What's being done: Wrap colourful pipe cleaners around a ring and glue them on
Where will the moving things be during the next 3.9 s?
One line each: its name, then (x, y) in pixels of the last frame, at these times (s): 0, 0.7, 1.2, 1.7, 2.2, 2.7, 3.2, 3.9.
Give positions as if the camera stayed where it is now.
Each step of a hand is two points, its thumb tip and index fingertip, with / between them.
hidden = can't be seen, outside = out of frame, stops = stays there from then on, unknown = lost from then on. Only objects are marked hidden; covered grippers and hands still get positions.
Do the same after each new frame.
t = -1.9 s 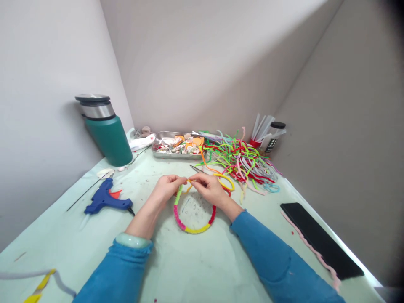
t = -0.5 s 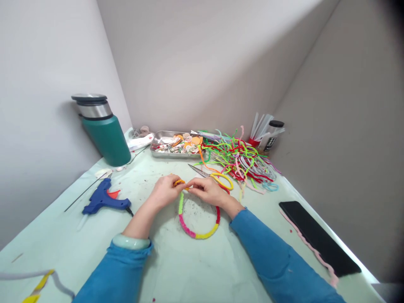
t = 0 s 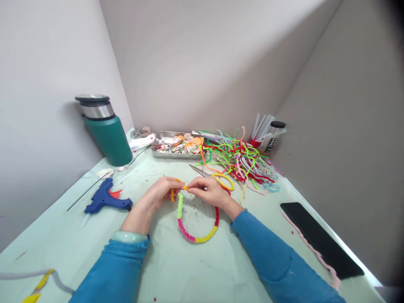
ring wrapped in colourful pipe cleaners: (198, 215) (196, 210) stops
orange pipe cleaner: (179, 187) (179, 177) (188, 179) (187, 174) (189, 176) (185, 171) (172, 169) (181, 170)
left hand: (186, 185)/(181, 189) (187, 176)/(186, 176) (185, 179)/(189, 177) (187, 180)/(187, 181) (185, 179)/(188, 173) (182, 175)/(183, 174) (187, 184)/(192, 179) (188, 180)/(186, 184)
right hand: (190, 191)/(187, 191) (192, 185)/(187, 180) (192, 183)/(189, 178) (193, 184)/(189, 180) (192, 183)/(189, 175) (192, 183)/(187, 179) stops

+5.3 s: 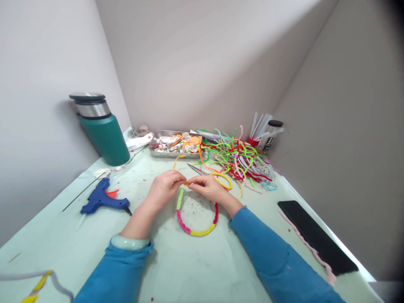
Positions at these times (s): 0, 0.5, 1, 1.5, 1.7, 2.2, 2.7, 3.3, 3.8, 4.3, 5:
ring wrapped in colourful pipe cleaners: (197, 210) (202, 212) (192, 201) (184, 202) (183, 202) (176, 204) (169, 203) (160, 193) (163, 192) (161, 191) (161, 185)
orange pipe cleaner: (177, 162) (188, 182) (188, 178) (186, 176) (182, 177) (179, 181) (179, 176) (187, 195) (187, 196) (186, 196) (184, 190)
scissors with red and yellow handles: hidden hidden hidden hidden hidden hidden hidden hidden hidden (240, 172) (230, 203)
left hand: (183, 181)/(187, 183) (185, 180)/(185, 182) (180, 171)/(180, 171) (187, 175)/(185, 178) (186, 176)/(182, 180) (177, 176)/(177, 179) (178, 177)/(177, 182) (182, 175)/(180, 176) (185, 180)/(183, 174) (185, 179)/(182, 173) (182, 177)/(181, 170)
right hand: (191, 187)/(186, 186) (194, 186)/(188, 183) (192, 178)/(189, 174) (188, 178)/(189, 179) (187, 180)/(183, 181) (184, 185)/(178, 181) (183, 188)/(178, 184) (222, 170)/(221, 172) (232, 172)/(232, 172) (241, 161)/(244, 165) (233, 203)/(235, 200)

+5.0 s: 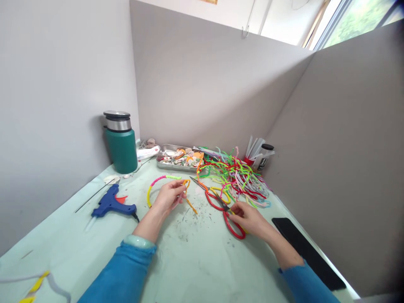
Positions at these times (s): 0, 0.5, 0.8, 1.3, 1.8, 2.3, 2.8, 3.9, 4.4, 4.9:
ring wrapped in colourful pipe cleaners: (168, 194) (165, 182) (163, 179) (169, 183) (176, 187) stops
orange pipe cleaner: (188, 200) (186, 200) (187, 178) (190, 177) (192, 183) (191, 186) (189, 186) (192, 197) stops
scissors with red and yellow handles: (229, 215) (236, 215) (221, 209) (202, 197) (204, 197) (203, 200) (202, 201) (232, 194) stops
left hand: (188, 188)/(186, 182) (184, 185)/(188, 182) (183, 183)/(188, 178) (187, 182)/(188, 178) (193, 187)/(193, 182) (192, 189)/(192, 185) (190, 189)/(191, 185) (193, 188)/(193, 186) stops
right hand: (232, 215)/(233, 213) (235, 218)/(231, 209) (230, 206)/(213, 212) (197, 199)/(194, 192) (198, 197)/(196, 193) (197, 198)/(195, 199) (196, 201)/(196, 201) (198, 184)/(194, 183) (196, 185)/(194, 188) (195, 187)/(195, 190)

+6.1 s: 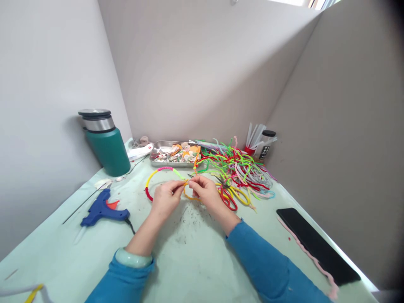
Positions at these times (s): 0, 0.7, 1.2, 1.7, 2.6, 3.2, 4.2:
ring wrapped in colourful pipe cleaners: (166, 185) (164, 182) (172, 183) (173, 184) (175, 191) stops
orange pipe cleaner: (187, 195) (186, 197) (187, 199) (190, 200) (194, 170) (176, 178) (177, 180)
left hand: (183, 187)/(186, 185) (183, 187)/(188, 184) (187, 187)/(190, 185) (185, 183)/(184, 184) (192, 198)/(193, 196) (183, 181)/(184, 184) (173, 178)/(173, 183)
right hand: (190, 182)/(191, 184) (188, 184)/(190, 188) (190, 185)/(192, 187) (194, 181)/(195, 186) (198, 179)/(192, 183) (187, 191)/(184, 197) (194, 185)/(193, 188)

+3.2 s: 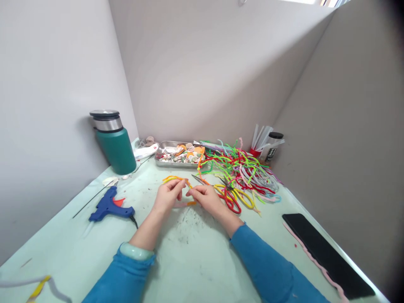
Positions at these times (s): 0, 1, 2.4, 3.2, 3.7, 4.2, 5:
orange pipe cleaner: (180, 178) (181, 180) (182, 182) (177, 206) (173, 209) (172, 211) (172, 213)
left hand: (186, 181)/(187, 185) (177, 178)/(176, 182) (186, 185)/(186, 175) (191, 192)/(189, 186) (190, 189)/(191, 189) stops
right hand: (190, 191)/(187, 197) (197, 185)/(197, 189) (201, 181)/(199, 181) (197, 192)/(191, 193) (195, 191)/(191, 191) (194, 195)/(191, 196) (196, 190)/(194, 190)

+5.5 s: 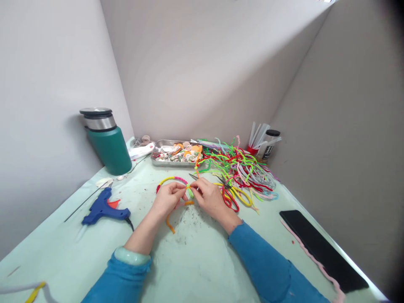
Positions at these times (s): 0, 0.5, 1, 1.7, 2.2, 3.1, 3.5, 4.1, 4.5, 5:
orange pipe cleaner: (169, 218) (168, 220) (167, 220) (167, 221) (168, 223) (168, 222) (187, 192) (172, 217) (168, 220) (167, 219)

